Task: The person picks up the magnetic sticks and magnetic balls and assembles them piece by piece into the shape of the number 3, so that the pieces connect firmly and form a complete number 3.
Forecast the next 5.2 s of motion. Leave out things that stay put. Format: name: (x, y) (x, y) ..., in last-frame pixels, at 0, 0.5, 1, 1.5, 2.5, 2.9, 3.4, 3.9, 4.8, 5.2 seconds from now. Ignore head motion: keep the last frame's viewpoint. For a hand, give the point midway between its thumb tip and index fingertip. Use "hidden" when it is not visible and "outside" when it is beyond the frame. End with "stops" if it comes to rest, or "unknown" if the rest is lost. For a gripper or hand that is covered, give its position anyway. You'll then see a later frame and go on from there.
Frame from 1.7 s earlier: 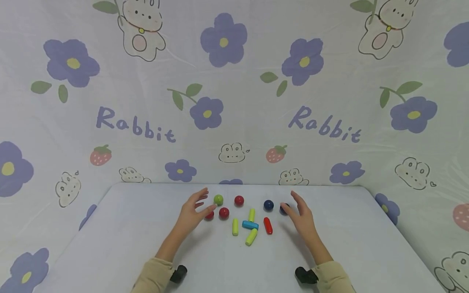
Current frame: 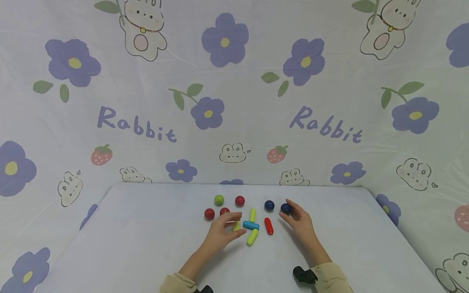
left hand: (247, 216) (254, 223) (255, 227) (257, 229) (255, 228) (254, 229) (255, 230) (254, 235) stops

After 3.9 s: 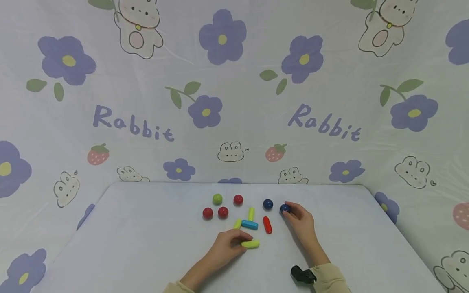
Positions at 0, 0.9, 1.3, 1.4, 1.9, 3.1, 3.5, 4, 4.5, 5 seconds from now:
dark blue magnetic ball: (284, 209) (284, 210) (283, 211) (282, 212) (279, 214) (262, 236) (263, 238) stops
right hand: (284, 201) (284, 202) (282, 204) (282, 205) (278, 206) (264, 225) (264, 228) stops

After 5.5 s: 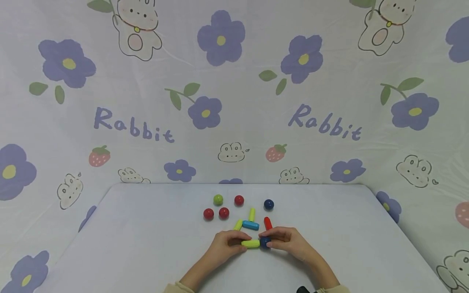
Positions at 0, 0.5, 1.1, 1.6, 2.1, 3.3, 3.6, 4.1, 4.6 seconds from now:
left hand: (252, 234) (249, 228) (237, 214) (221, 205) (216, 203) (216, 209) stops

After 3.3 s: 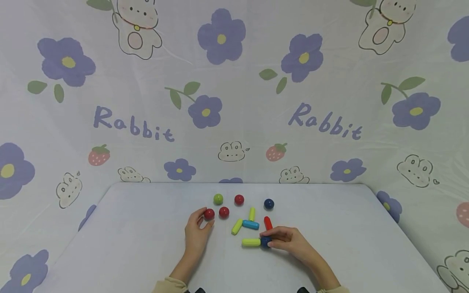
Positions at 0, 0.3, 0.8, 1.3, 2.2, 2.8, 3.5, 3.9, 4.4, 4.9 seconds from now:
red magnetic ball: (210, 214) (209, 214) (209, 216) (210, 217) (213, 217) (222, 218) (234, 230) (236, 235) (236, 237) (236, 240)
left hand: (216, 208) (216, 209) (216, 208) (217, 210) (219, 210) (227, 211) (237, 221) (240, 226) (240, 228) (241, 231)

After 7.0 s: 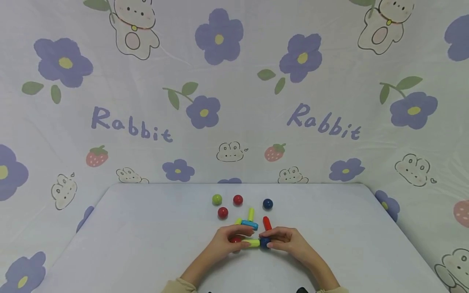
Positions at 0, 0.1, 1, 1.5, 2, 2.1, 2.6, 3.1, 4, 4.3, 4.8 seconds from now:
right hand: (266, 230) (266, 230) (266, 230) (266, 228) (269, 222) (271, 219) (272, 213) (269, 215) (268, 216) stops

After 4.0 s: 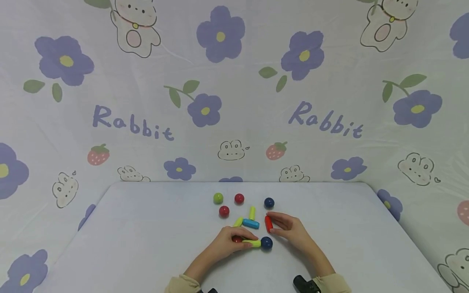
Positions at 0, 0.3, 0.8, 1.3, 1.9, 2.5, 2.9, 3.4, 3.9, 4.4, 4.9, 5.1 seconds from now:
right hand: (269, 214) (269, 214) (269, 217) (268, 218) (268, 218) (268, 218) (268, 217) (268, 214) (269, 208) (273, 199) stops

